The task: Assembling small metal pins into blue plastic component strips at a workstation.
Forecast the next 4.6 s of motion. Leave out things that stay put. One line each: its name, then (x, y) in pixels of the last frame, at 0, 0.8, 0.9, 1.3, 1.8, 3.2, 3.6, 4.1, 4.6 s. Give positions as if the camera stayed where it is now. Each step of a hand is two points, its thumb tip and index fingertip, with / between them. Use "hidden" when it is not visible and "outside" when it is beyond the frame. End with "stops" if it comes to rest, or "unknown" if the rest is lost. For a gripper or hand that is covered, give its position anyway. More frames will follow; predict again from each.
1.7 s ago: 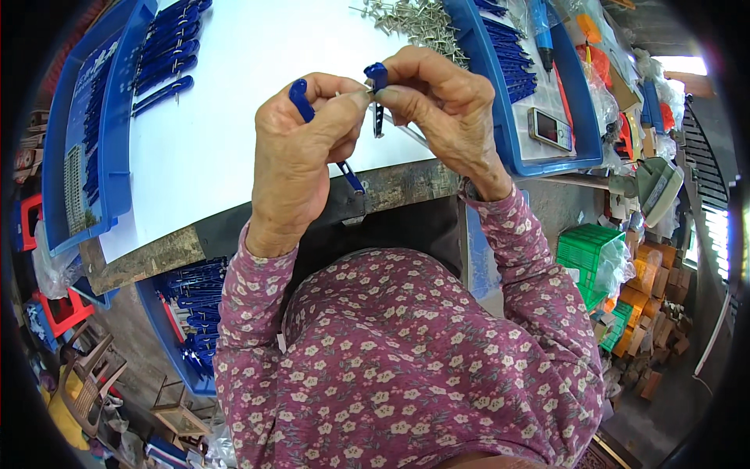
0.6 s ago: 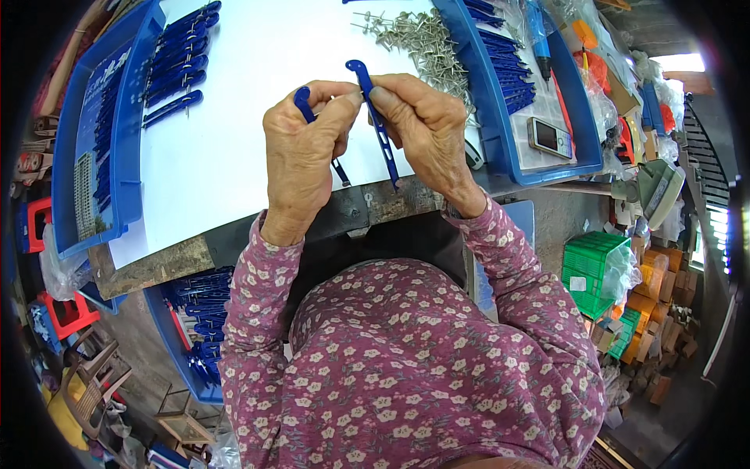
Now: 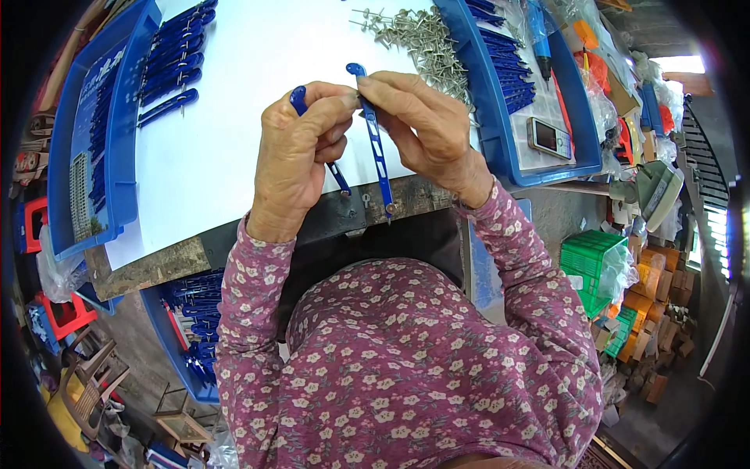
blue plastic strip with metal pin: (319, 138) (320, 90) (318, 86) (310, 83) (265, 84) (255, 83) (258, 87) (271, 115) (313, 152)
blue plastic slotted strip: (374, 138) (345, 58) (341, 60) (357, 73) (327, 102) (318, 105) (326, 127) (323, 108) (320, 135)
left hand: (344, 98)/(350, 98) (354, 88)/(351, 98) (350, 85)/(346, 94) (340, 83)/(337, 90) (311, 75)/(315, 71) (307, 77)/(306, 79) (310, 84)/(307, 85) (304, 94)/(306, 87) (288, 111)/(299, 101)
right hand: (377, 104)/(365, 81) (356, 72)/(357, 91) (349, 62)/(346, 78) (335, 45)/(340, 87) (334, 61)/(339, 124) (345, 56)/(323, 133) (362, 65)/(312, 123) (314, 129)/(324, 137) (310, 149)/(336, 160)

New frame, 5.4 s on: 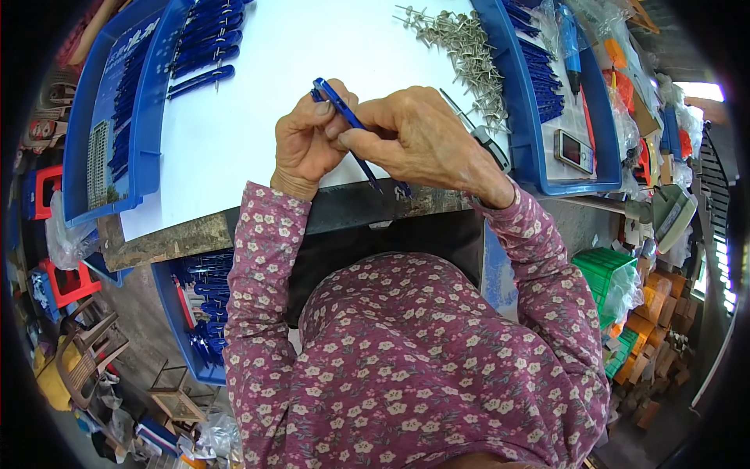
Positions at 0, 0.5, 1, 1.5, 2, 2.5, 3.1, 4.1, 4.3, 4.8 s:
blue plastic strip with metal pin: (356, 156) (345, 126) (351, 130) (324, 121) (326, 171) (317, 193) (304, 194) (278, 202) (228, 223) (260, 209)
blue plastic slotted strip: (355, 124) (385, 120) (378, 124) (365, 150) (351, 206) (338, 222) (317, 224) (291, 229) (240, 245) (269, 234)
left hand: (324, 100)/(328, 109) (358, 103)/(373, 87) (365, 113)/(379, 109) (330, 147)/(322, 108) (332, 233)/(317, 216) (316, 228)/(303, 222) (280, 232)/(271, 223) (243, 237)/(243, 231) (208, 257)/(207, 247) (234, 245)/(234, 241)
right hand: (351, 138)/(374, 142) (377, 104)/(377, 125) (380, 103)/(363, 118) (368, 137)/(357, 134) (351, 216)/(346, 202) (356, 233)/(337, 173) (356, 228)/(336, 175) (320, 242)/(308, 188) (275, 247)/(254, 201) (304, 238)/(294, 193)

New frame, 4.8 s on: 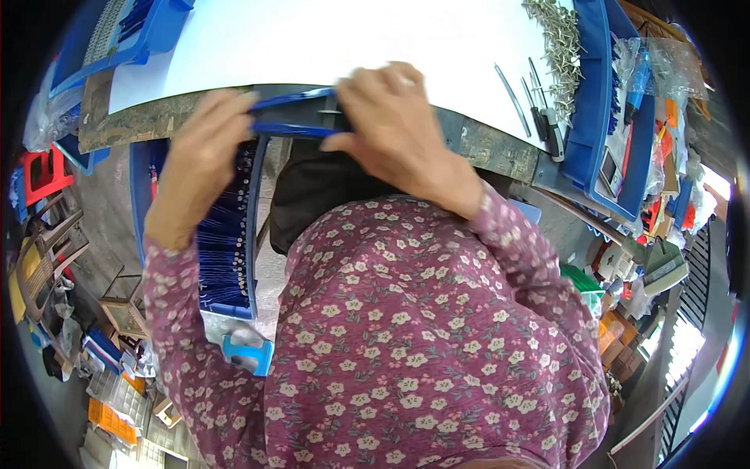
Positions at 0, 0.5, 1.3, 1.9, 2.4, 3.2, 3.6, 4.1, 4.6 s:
blue plastic strip with metal pin: (294, 98) (398, 115) (288, 98) (328, 108) (413, 118) (373, 110) (279, 115) (359, 106) (272, 103)
blue plastic slotted strip: (295, 131) (393, 146) (289, 124) (328, 132) (412, 140) (371, 128) (283, 132) (358, 121) (273, 116)
left hand: (246, 134)/(247, 128) (334, 137)/(337, 129) (236, 131)/(237, 123) (267, 139)/(272, 129) (361, 137)/(360, 132) (316, 127)/(325, 118) (227, 142)/(234, 130) (303, 118)/(317, 102) (220, 121)/(228, 108)
right hand: (333, 149)/(343, 93) (417, 164)/(434, 109) (333, 135)/(337, 103) (367, 144)/(368, 104) (444, 153)/(448, 117) (411, 139)/(413, 106) (329, 137)/(331, 114) (398, 135)/(404, 106) (317, 120)/(317, 100)

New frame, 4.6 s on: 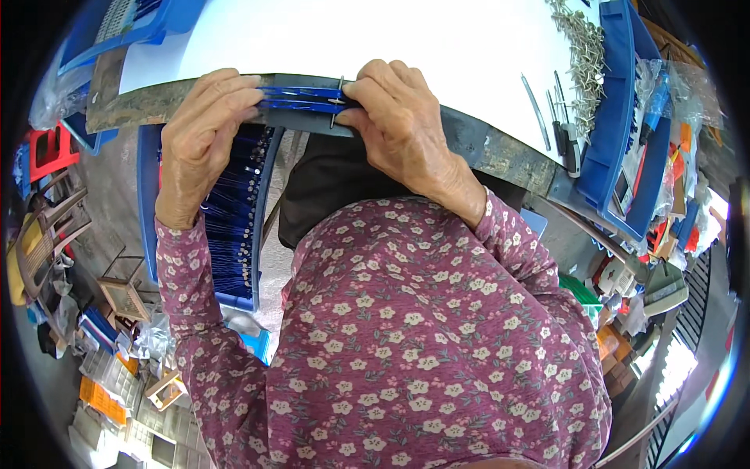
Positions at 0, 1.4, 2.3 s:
blue plastic strip with metal pin: (301, 93) (344, 91) (324, 115)
blue plastic slotted strip: (301, 106) (341, 103) (332, 123)
left hand: (243, 106)/(253, 92) (285, 95)/(300, 81) (296, 159)/(294, 137)
right hand: (346, 115)/(350, 94) (380, 116)/(391, 102) (369, 102)/(366, 80)

